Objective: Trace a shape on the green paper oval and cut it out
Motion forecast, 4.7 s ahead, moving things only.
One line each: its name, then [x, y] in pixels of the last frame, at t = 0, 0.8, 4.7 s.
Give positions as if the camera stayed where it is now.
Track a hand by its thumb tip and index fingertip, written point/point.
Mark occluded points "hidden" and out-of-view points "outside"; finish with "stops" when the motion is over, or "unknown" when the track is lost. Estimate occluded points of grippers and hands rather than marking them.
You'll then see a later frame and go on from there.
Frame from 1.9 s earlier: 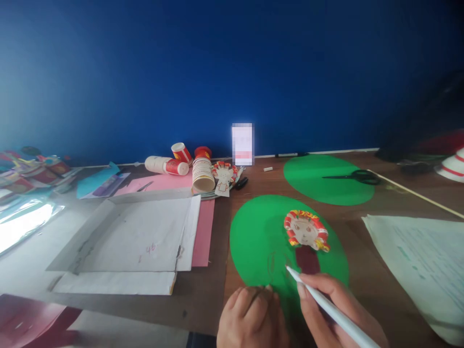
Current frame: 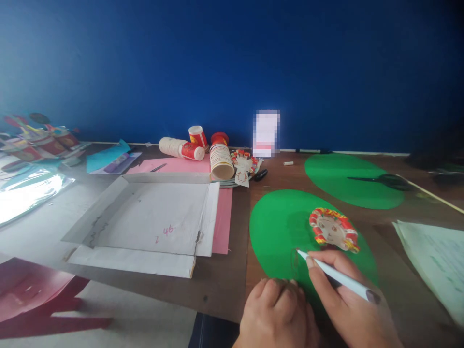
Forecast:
left hand: [298, 297]/[306, 298] [299, 295]/[308, 298] [277, 319]/[293, 313]

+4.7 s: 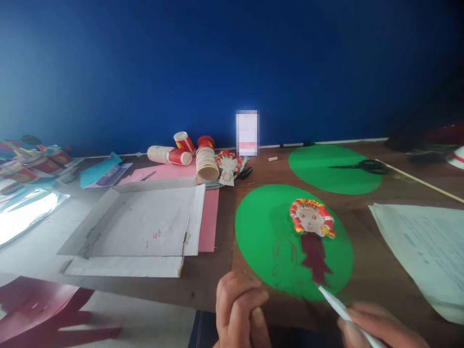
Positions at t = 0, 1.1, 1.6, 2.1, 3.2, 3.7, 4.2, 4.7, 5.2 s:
white marker pen: hidden hidden hidden [368, 290] [418, 267] [399, 265] [363, 254] [318, 245] [314, 244]
left hand: [250, 304]/[266, 298] [266, 285]/[278, 281] [281, 287]/[290, 269] [279, 281]/[290, 271] [277, 277]/[288, 271] [276, 277]/[287, 270] [281, 282]/[291, 272] stops

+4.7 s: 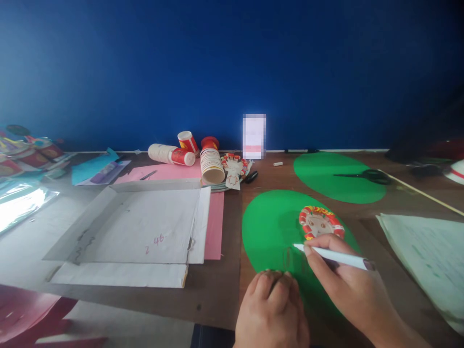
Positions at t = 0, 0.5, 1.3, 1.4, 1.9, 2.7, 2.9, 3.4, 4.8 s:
white marker pen: [334, 256] [328, 255] [329, 254] [329, 254] [329, 254] [331, 256] [341, 254] [348, 256] hidden
right hand: [308, 246]/[309, 252] [307, 246]/[306, 252] [306, 244]/[306, 250] [306, 244]/[306, 250] [307, 246]/[307, 253] [305, 245]/[307, 253] [313, 244]/[314, 250] [317, 244]/[318, 247] unknown

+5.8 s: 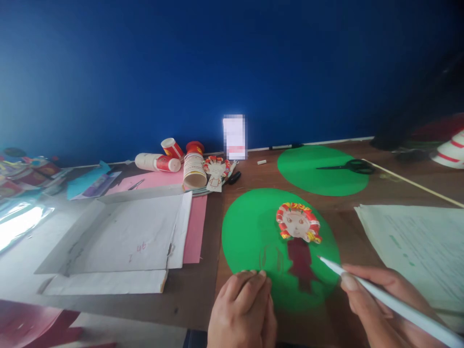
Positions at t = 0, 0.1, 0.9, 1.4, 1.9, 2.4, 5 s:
white marker pen: [388, 301] [387, 301] [390, 300] [389, 301] [362, 292] [322, 271] hidden
right hand: [344, 277]/[343, 272] [346, 277]/[345, 273] [344, 276]/[343, 272] [345, 275]/[344, 272] [318, 267]/[318, 265] [293, 257]/[294, 256] unknown

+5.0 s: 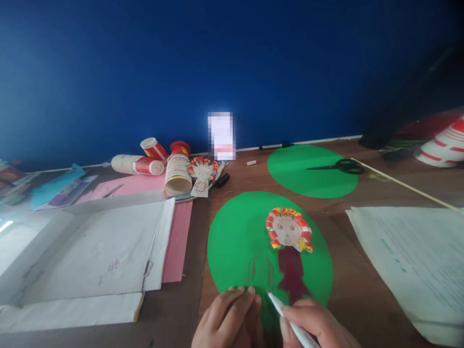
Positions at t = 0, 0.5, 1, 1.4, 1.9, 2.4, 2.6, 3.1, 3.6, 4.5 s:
white marker pen: hidden hidden [317, 329] [308, 289] [292, 281] [288, 280] [289, 280] [289, 283] [290, 284] [291, 288]
left hand: [247, 308]/[257, 298] [249, 307]/[260, 296] [250, 316]/[265, 300] [252, 317]/[264, 300] [253, 318]/[263, 300] [252, 316]/[263, 300] [251, 316]/[262, 300] [254, 316]/[263, 300] [253, 317]/[262, 298] [252, 313]/[260, 301]

